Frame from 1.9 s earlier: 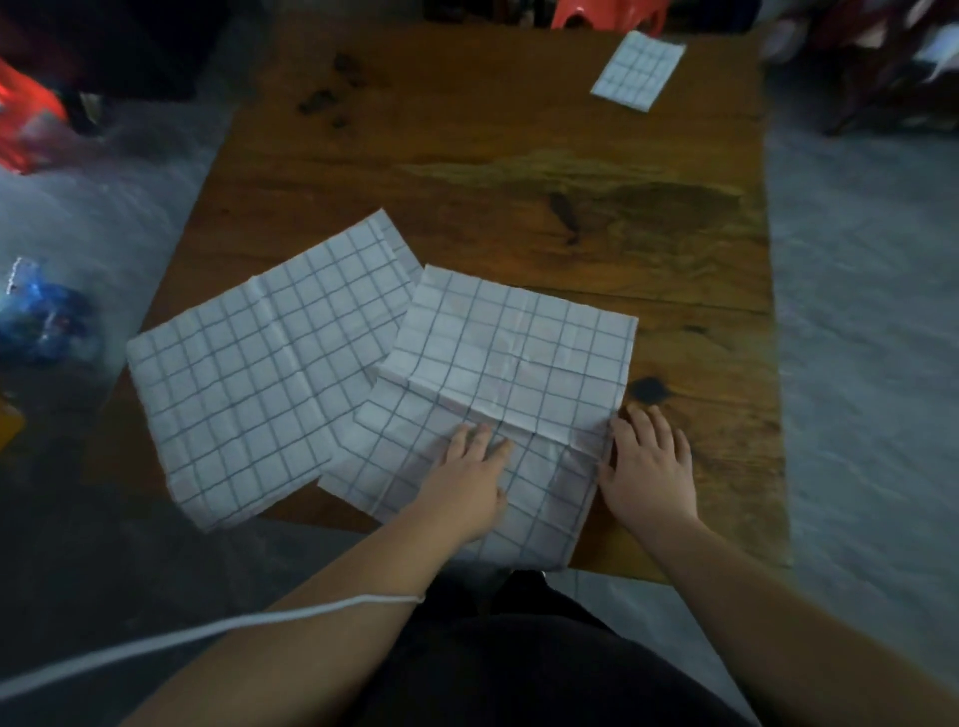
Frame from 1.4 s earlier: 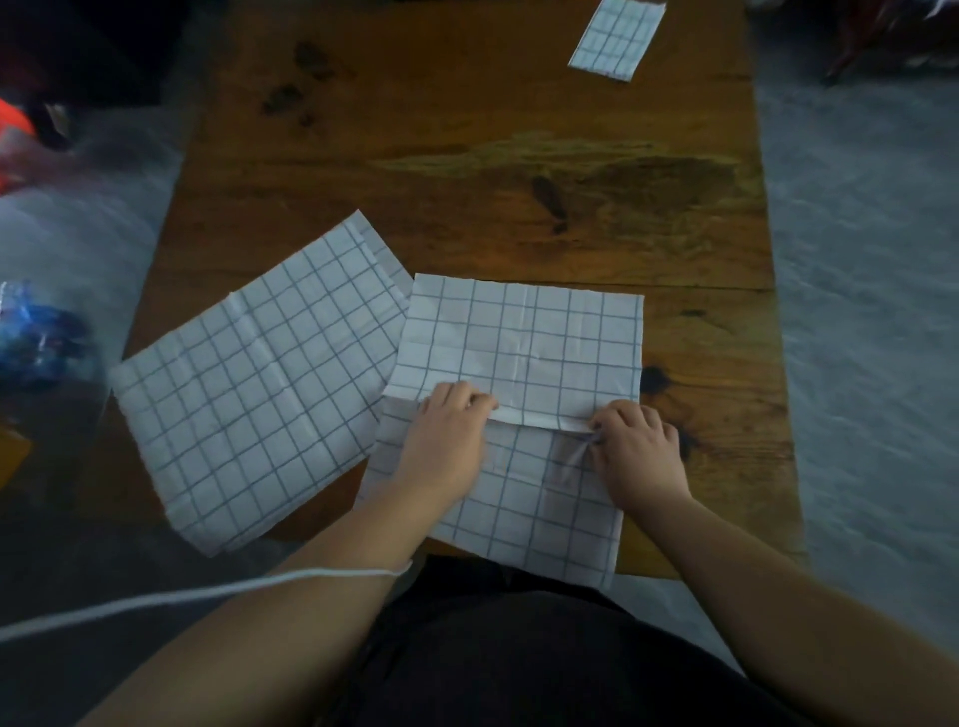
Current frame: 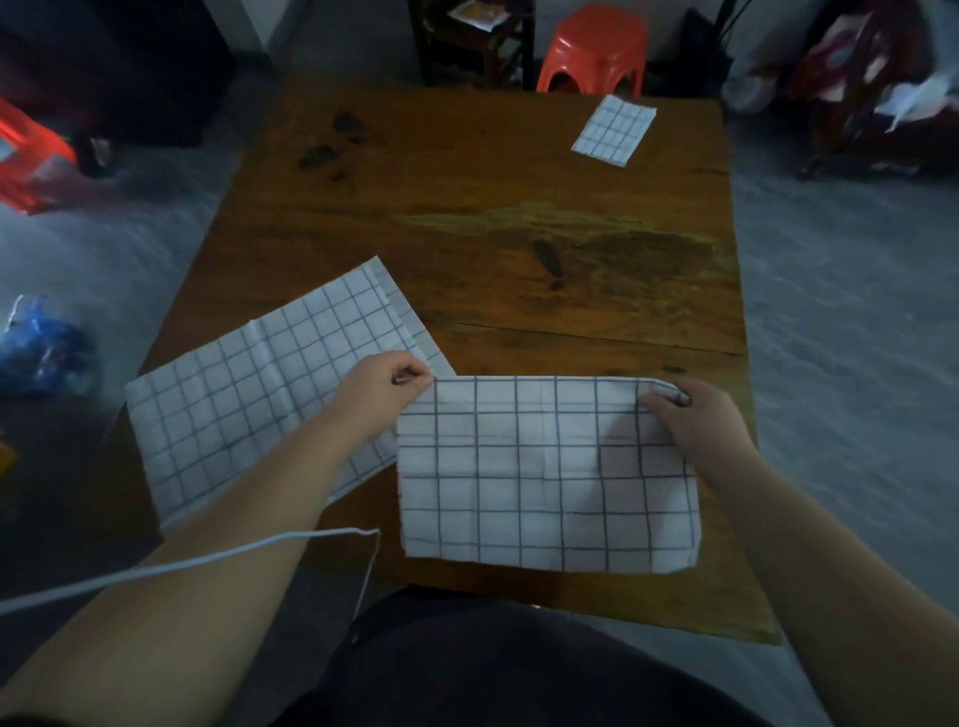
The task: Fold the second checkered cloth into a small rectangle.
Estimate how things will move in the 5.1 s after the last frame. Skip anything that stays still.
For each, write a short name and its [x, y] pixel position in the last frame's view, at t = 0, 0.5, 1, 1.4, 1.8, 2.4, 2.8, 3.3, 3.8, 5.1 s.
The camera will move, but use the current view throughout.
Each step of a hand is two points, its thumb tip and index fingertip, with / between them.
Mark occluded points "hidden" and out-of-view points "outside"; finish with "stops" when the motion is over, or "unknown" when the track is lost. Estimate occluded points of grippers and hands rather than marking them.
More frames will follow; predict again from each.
white checkered cloth: [547, 474] [533, 454] [538, 461] [537, 459] [537, 459] [539, 457] [583, 392] [609, 389] [572, 443] [530, 407]
left hand: [433, 374]/[434, 379] [491, 400]/[497, 363] [498, 435]/[496, 389] [536, 431]/[536, 386] [464, 414]/[466, 377] [539, 387]/[546, 367] [564, 330]/[567, 334] [514, 413]/[529, 382] [479, 536]/[516, 492] [469, 376]/[464, 367]
right hand: [646, 393]/[651, 409] [584, 426]/[590, 382] [602, 429]/[614, 393] [541, 420]/[544, 378] [624, 424]/[631, 387] [625, 396]/[626, 400] [665, 336]/[669, 335] [587, 511]/[573, 491] [536, 571]/[529, 526] [590, 387]/[600, 377]

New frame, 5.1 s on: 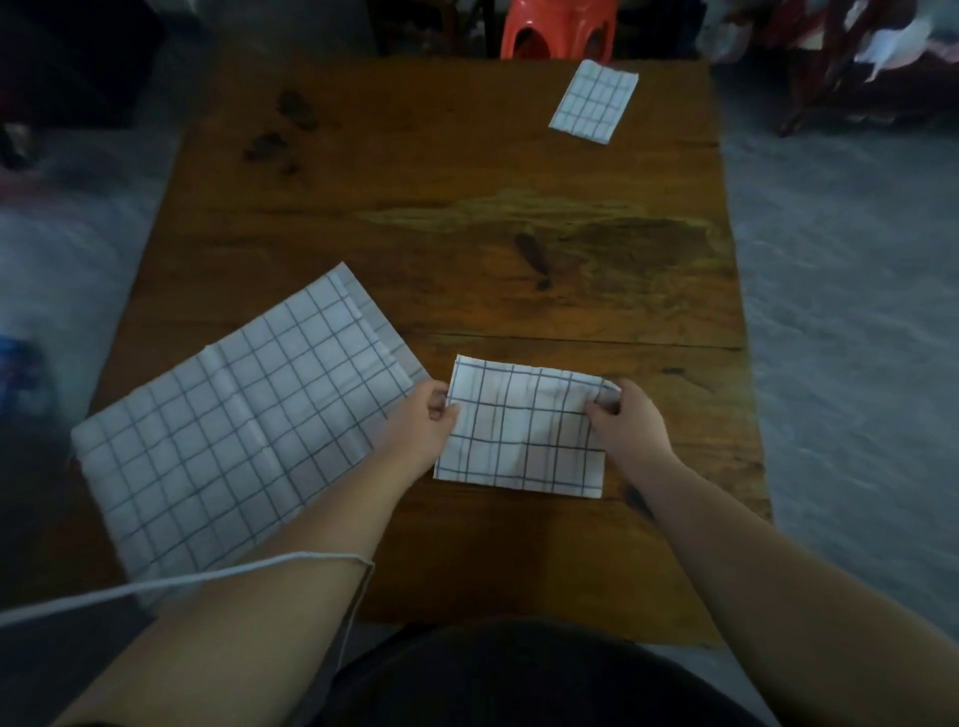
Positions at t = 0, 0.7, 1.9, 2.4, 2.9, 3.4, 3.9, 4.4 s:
white checkered cloth: [526, 427] [520, 429] [517, 435] [517, 433] [519, 429] [552, 478] [510, 532] [514, 494]
left hand: [458, 399]/[451, 387] [497, 516]/[498, 460] [496, 533]/[500, 476] [450, 518]/[451, 468] [512, 504]/[525, 467] [493, 511]/[523, 497] [456, 540]/[469, 513] [467, 502]/[468, 500]
right hand: [588, 401]/[597, 388] [540, 521]/[535, 466] [520, 534]/[530, 480] [582, 533]/[586, 489] [560, 489]/[558, 486] [551, 574]/[556, 507] [572, 586]/[557, 540] [571, 573]/[564, 535]

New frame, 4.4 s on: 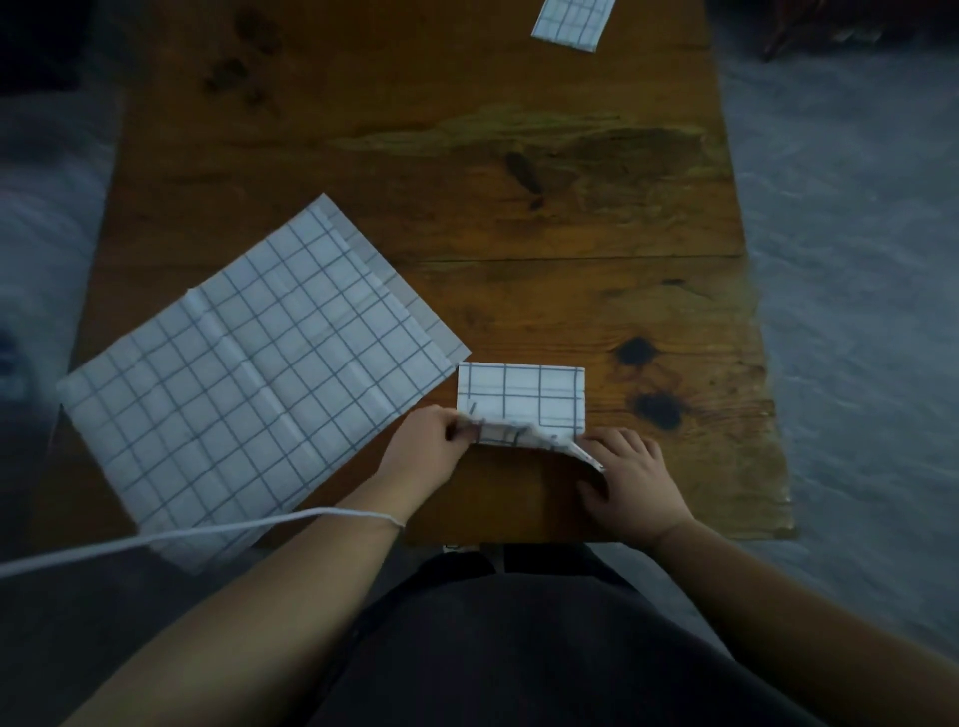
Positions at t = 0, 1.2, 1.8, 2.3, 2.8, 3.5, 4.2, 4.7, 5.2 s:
white checkered cloth: [521, 412] [514, 406] [513, 410] [511, 409] [516, 401] [529, 470] outside outside outside
left hand: [475, 422]/[476, 422] [484, 497]/[481, 434] [463, 497]/[460, 437] [457, 478]/[460, 427] [460, 425]/[466, 406] [506, 448]/[511, 445] outside outside outside
right hand: [583, 482]/[573, 448] [536, 484]/[527, 431] [555, 496]/[565, 442] [566, 489]/[569, 437] [518, 441]/[512, 424] [567, 476]/[572, 488] outside outside outside

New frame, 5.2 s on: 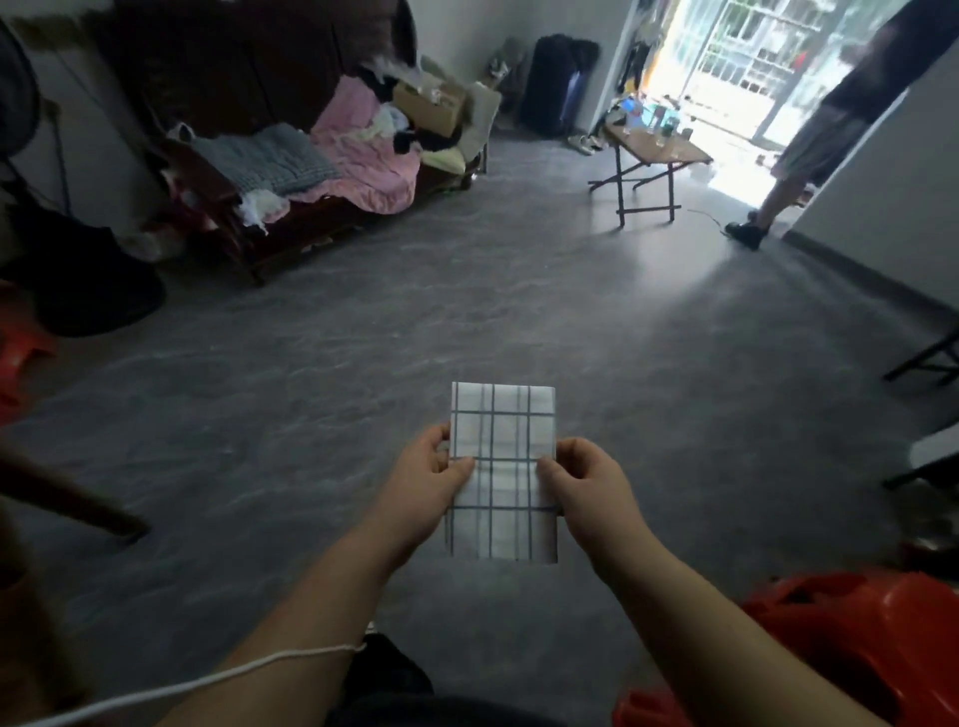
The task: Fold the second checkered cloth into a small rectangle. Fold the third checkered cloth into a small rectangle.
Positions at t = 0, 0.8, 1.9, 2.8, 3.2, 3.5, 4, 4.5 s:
white checkered cloth: [503, 471] [85, 244] outside outside outside outside outside outside
left hand: [469, 461]/[473, 434] [27, 233]/[19, 216] outside outside outside outside outside unknown
right hand: [539, 460]/[534, 463] [108, 212]/[101, 219] outside outside outside outside outside unknown

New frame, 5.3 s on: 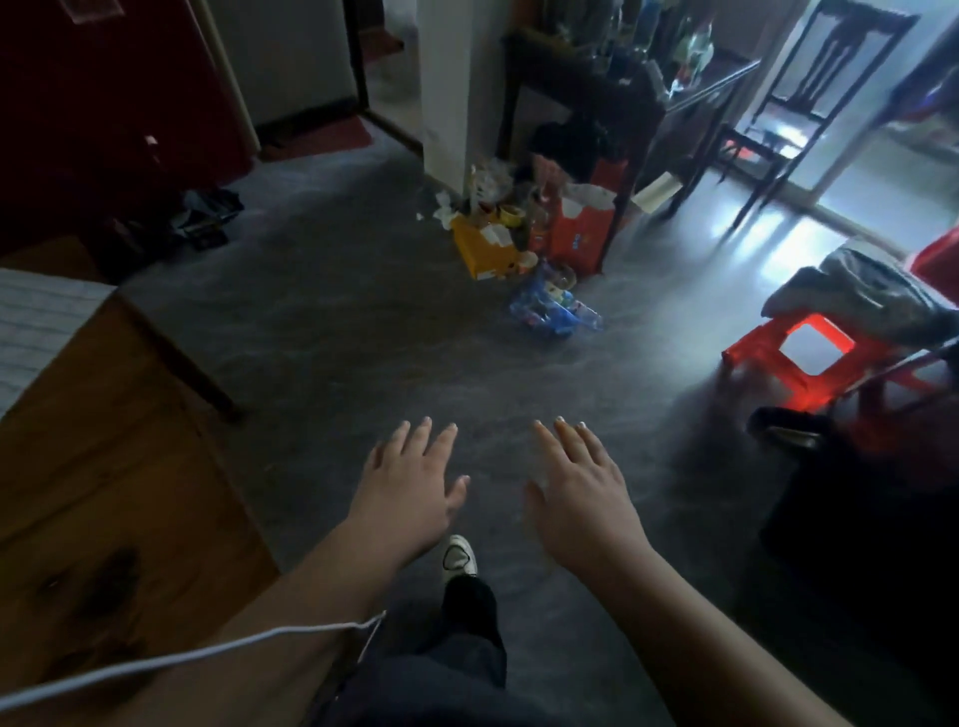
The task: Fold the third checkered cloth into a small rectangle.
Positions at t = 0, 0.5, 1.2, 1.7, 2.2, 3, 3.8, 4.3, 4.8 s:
white checkered cloth: [37, 327] [37, 327] [37, 327] [37, 327] [37, 327] [37, 327] outside outside outside
left hand: [466, 467]/[449, 411] [392, 275]/[363, 248] [249, 167]/[206, 166] [52, 125]/[3, 124] outside outside outside outside outside
right hand: [527, 477]/[541, 414] [432, 259]/[427, 222] [271, 138]/[249, 125] [74, 102]/[45, 89] outside outside outside outside outside

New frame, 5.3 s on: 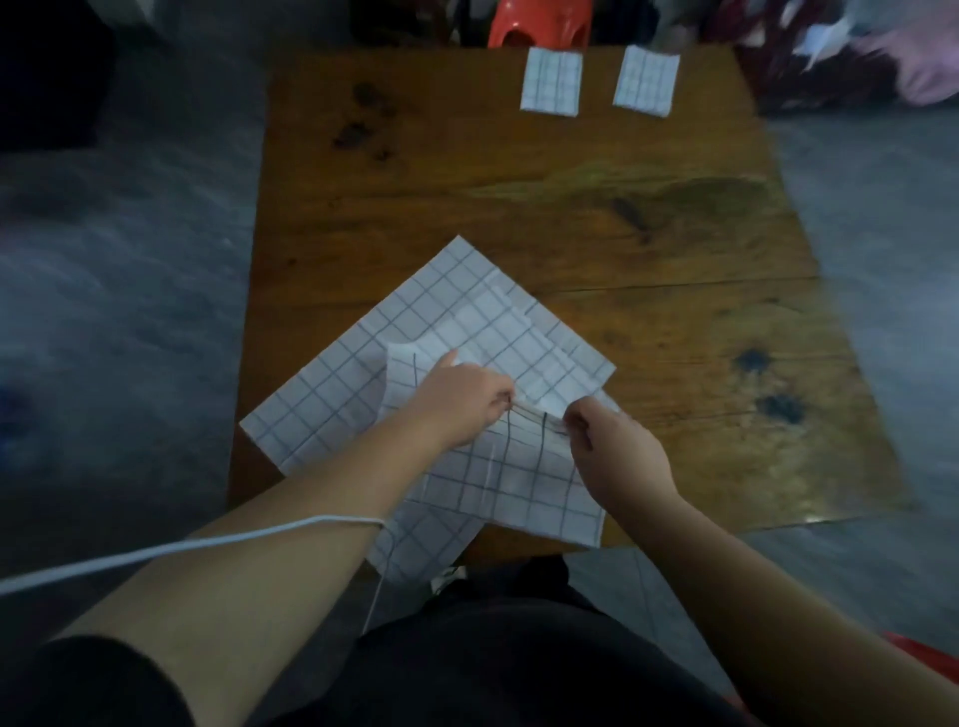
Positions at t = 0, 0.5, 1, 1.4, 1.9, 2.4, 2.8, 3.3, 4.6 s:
white checkered cloth: [502, 450] [620, 423] [753, 416] [716, 422] [689, 416] [687, 417] [691, 412] [691, 415] [720, 383]
left hand: [512, 394]/[512, 396] [540, 352]/[537, 359] [669, 373]/[675, 372] [631, 340]/[636, 346] [612, 350]/[607, 319] [638, 385]/[626, 349] [680, 379]/[672, 335] [624, 380]/[612, 343] [715, 409]/[722, 375]
right hand: [573, 421]/[568, 424] [752, 383]/[748, 388] [899, 378]/[900, 381] [809, 333]/[809, 338] [750, 347]/[747, 322] [743, 375]/[735, 342] [724, 370]/[718, 329] [772, 366]/[765, 335] [826, 451]/[804, 438]

